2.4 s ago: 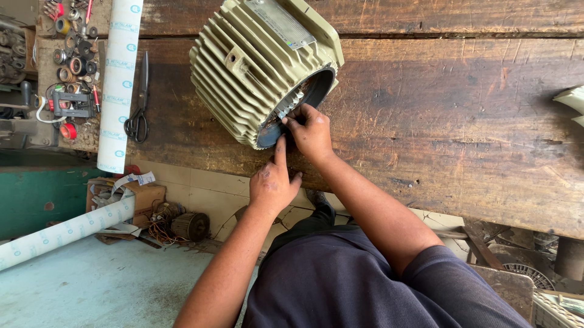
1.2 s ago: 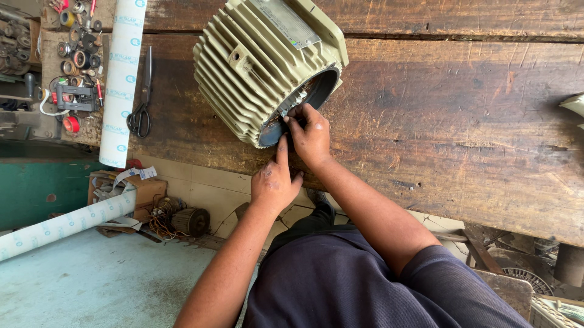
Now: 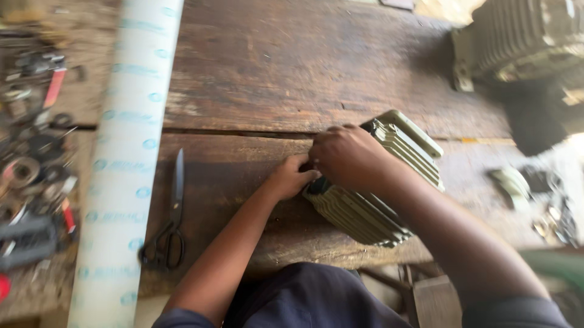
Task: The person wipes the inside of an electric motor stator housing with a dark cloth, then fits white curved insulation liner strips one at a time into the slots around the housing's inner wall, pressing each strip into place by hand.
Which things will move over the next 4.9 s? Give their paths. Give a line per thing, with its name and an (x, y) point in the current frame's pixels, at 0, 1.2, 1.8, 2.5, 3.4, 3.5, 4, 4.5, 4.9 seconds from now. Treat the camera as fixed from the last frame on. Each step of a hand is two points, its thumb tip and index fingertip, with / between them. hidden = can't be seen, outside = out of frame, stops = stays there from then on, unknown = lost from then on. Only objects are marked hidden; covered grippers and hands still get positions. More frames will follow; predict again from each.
left hand: (319, 173)/(316, 164) (343, 199)/(342, 198) (340, 201)/(344, 195) (347, 201)/(347, 196) (341, 204)/(344, 199) (341, 204)/(344, 199) (342, 192)/(338, 195) (339, 196)/(336, 193) (350, 168)/(347, 165)
right hand: (312, 164)/(316, 164) (352, 178)/(350, 184) (351, 180)/(357, 181) (367, 184)/(368, 170) (366, 187)/(371, 170) (365, 186)/(371, 171) (365, 185)/(370, 169) (361, 179)/(364, 165) (358, 184)/(363, 163)

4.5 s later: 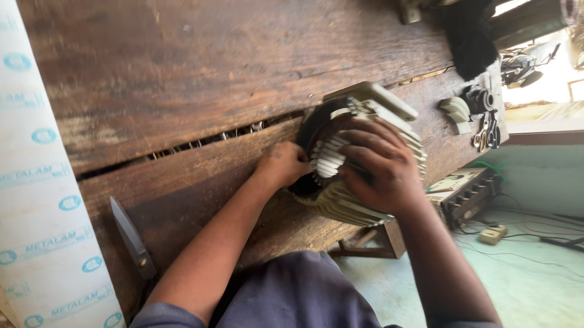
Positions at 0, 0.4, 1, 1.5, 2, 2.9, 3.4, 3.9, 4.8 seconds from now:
white insulation liner strip: (462, 126) (462, 126) (445, 119) (404, 170) (382, 201) (380, 207) (378, 211) (379, 222) (369, 235)
left hand: (309, 169)/(304, 164) (329, 161)/(325, 157) (412, 200)/(400, 207) (376, 173)/(378, 173) (350, 199)/(350, 192) (352, 206)/(352, 204) (349, 212)/(349, 207) (356, 223)/(352, 218) (354, 247)/(347, 222)
right hand: (341, 167)/(343, 151) (343, 176)/(344, 154) (440, 123)/(451, 118) (412, 164)/(419, 165) (391, 209)/(396, 197) (387, 216)/(386, 203) (386, 218)/(388, 207) (383, 225)/(384, 217) (368, 237)/(368, 232)

